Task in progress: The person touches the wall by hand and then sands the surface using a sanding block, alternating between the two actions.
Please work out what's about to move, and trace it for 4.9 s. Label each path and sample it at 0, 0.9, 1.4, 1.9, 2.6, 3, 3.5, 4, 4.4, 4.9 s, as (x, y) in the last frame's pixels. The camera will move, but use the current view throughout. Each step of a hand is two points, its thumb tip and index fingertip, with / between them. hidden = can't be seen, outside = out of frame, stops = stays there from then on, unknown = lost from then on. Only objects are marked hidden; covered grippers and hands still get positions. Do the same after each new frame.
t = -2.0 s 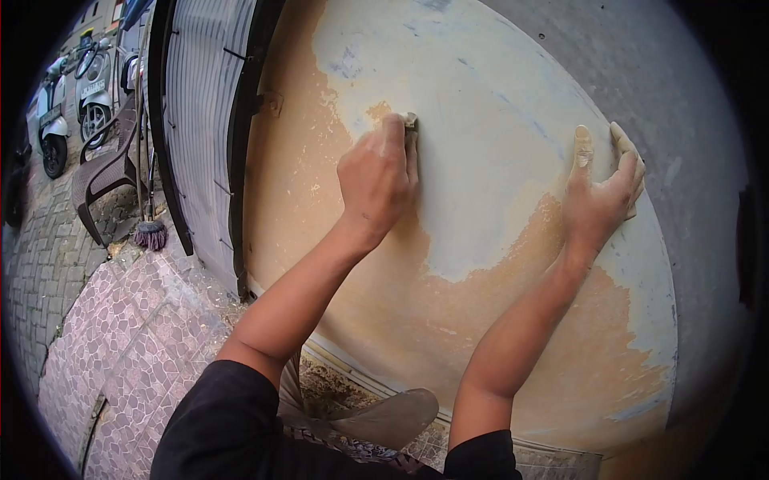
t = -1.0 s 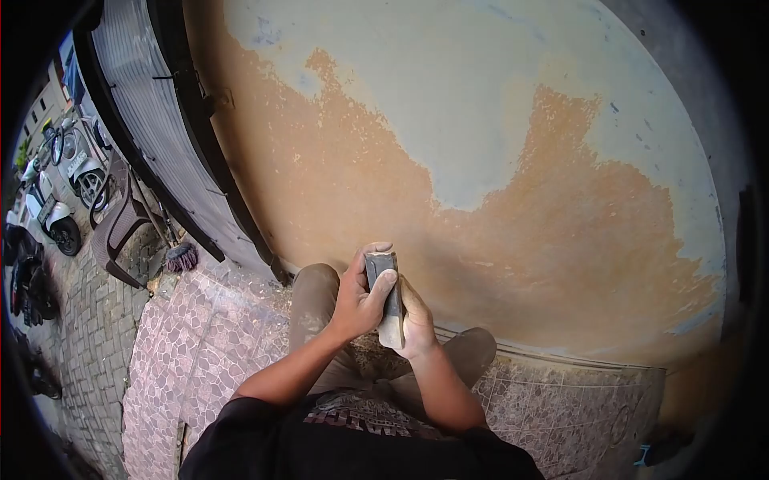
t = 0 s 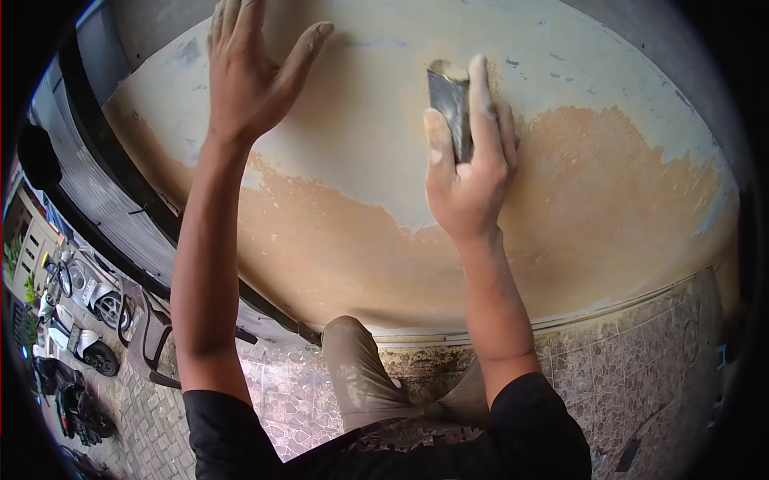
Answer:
sanding block wrapped in dark sandpaper: (452, 126) (434, 204) (442, 232) (444, 221) (450, 238) (451, 181) (437, 131) (415, 115) (427, 133) (442, 174)
left hand: (323, 27)/outside (337, 5)/outside (340, 8)/outside (333, 4)/outside outside (325, 3)/outside outside stops
right hand: (437, 117)/(476, 65) (428, 207)/(445, 179) (433, 228)/(451, 205) (437, 222)/(461, 200) (440, 237)/(460, 218) (439, 179)/(470, 147) (423, 133)/(452, 87) (402, 122)/(420, 69) (410, 128)/(440, 79) (428, 171)/(459, 133)

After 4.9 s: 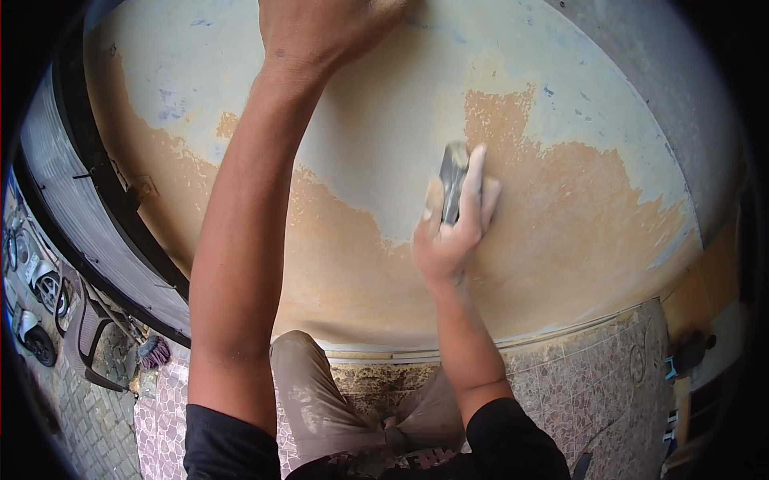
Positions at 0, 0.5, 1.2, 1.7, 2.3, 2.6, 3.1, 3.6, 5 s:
sanding block wrapped in dark sandpaper: (453, 187) (441, 233) (474, 110) (481, 173) (470, 118) (433, 244) (442, 235) (432, 223) (443, 111)
right hand: (437, 182)/(480, 148) (428, 228)/(463, 205) (450, 103)/(507, 53) (465, 166)/(516, 133) (452, 115)/(496, 64) (422, 238)/(456, 216) (429, 232)/(460, 210) (421, 220)/(445, 194) (430, 117)/(452, 60)

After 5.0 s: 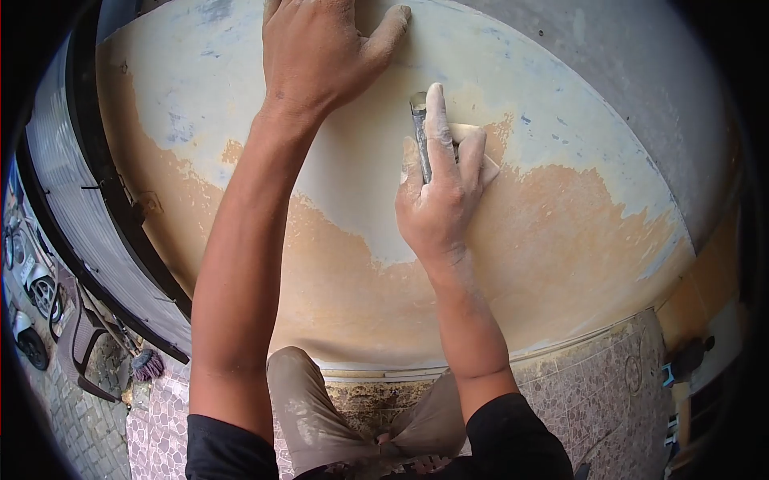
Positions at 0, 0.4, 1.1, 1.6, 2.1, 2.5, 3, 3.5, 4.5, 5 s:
sanding block wrapped in dark sandpaper: (425, 144) (424, 192) (447, 162) (447, 140) (465, 170) (422, 212) (439, 196) (447, 194) (426, 254) (408, 266)
right hand: (415, 149)/(434, 97) (412, 193)/(437, 152) (430, 158)/(471, 118) (432, 142)/(467, 90) (441, 170)/(484, 136) (411, 212)/(432, 175) (424, 193)/(457, 156) (432, 188)/(466, 151) (416, 250)/(442, 227) (397, 263)/(419, 242)

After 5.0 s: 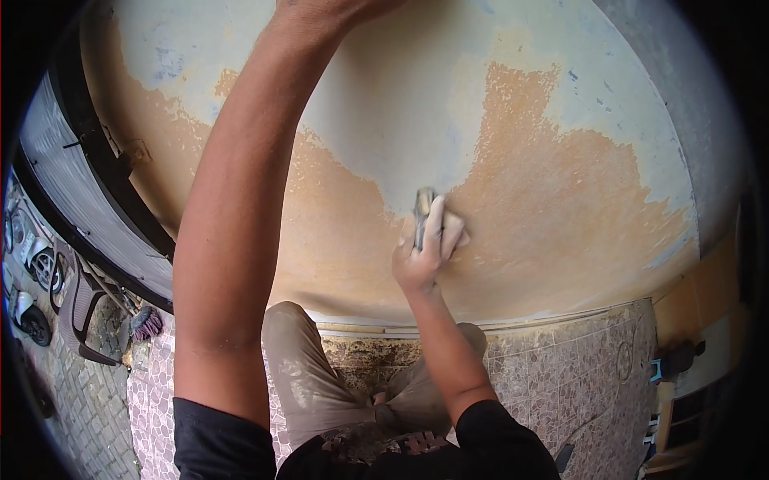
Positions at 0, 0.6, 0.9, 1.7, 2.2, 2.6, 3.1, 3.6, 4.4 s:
sanding block wrapped in dark sandpaper: (424, 221) (475, 153) (403, 260) (422, 211) (439, 167) (421, 192) (402, 196) (420, 286) (447, 302)
right hand: (412, 216)/(439, 194) (447, 156)/(500, 129) (397, 248)/(421, 233) unknown

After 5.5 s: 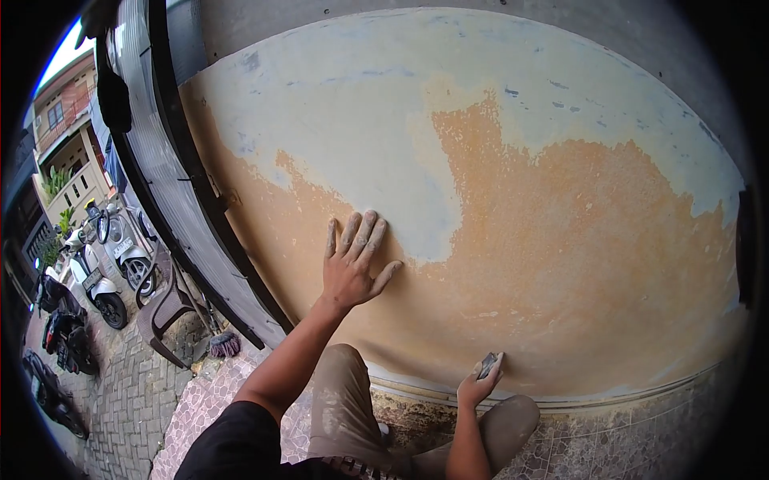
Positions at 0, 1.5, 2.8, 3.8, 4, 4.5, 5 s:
sanding block wrapped in dark sandpaper: (488, 366) (485, 366) (412, 400) (446, 377) (446, 377) (443, 385) (441, 399)
left hand: (393, 262)/(373, 216) (451, 280)/(446, 226) (405, 386)/(405, 383) (428, 368)/(435, 334) (419, 363)/(429, 331) (409, 372)/(402, 332) unknown
right hand: (482, 364)/(503, 353) (479, 363)/(501, 352) (410, 388)/(411, 382) (456, 360)/(452, 354) (455, 360)/(449, 352) (449, 370)/(443, 366) (447, 383)/(441, 382)

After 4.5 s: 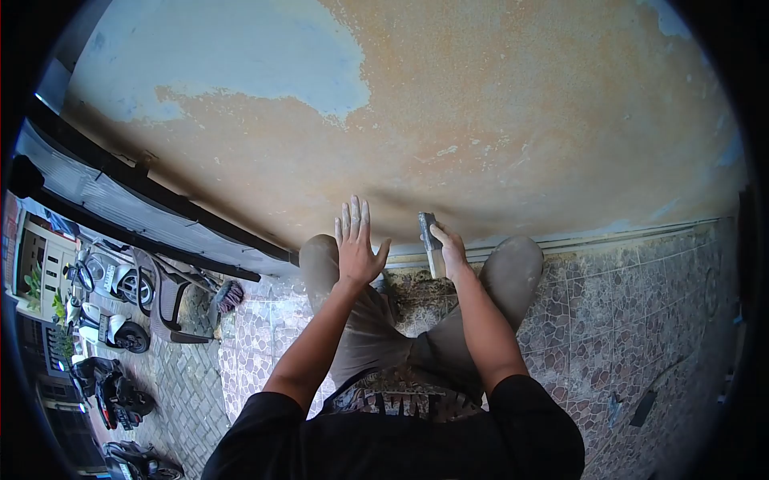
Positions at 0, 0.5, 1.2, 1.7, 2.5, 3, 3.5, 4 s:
sanding block wrapped in dark sandpaper: (431, 245) (433, 260) (424, 267) stops
right hand: (431, 226)/(424, 224) (433, 241)/(428, 242) (427, 249)/(421, 248) stops

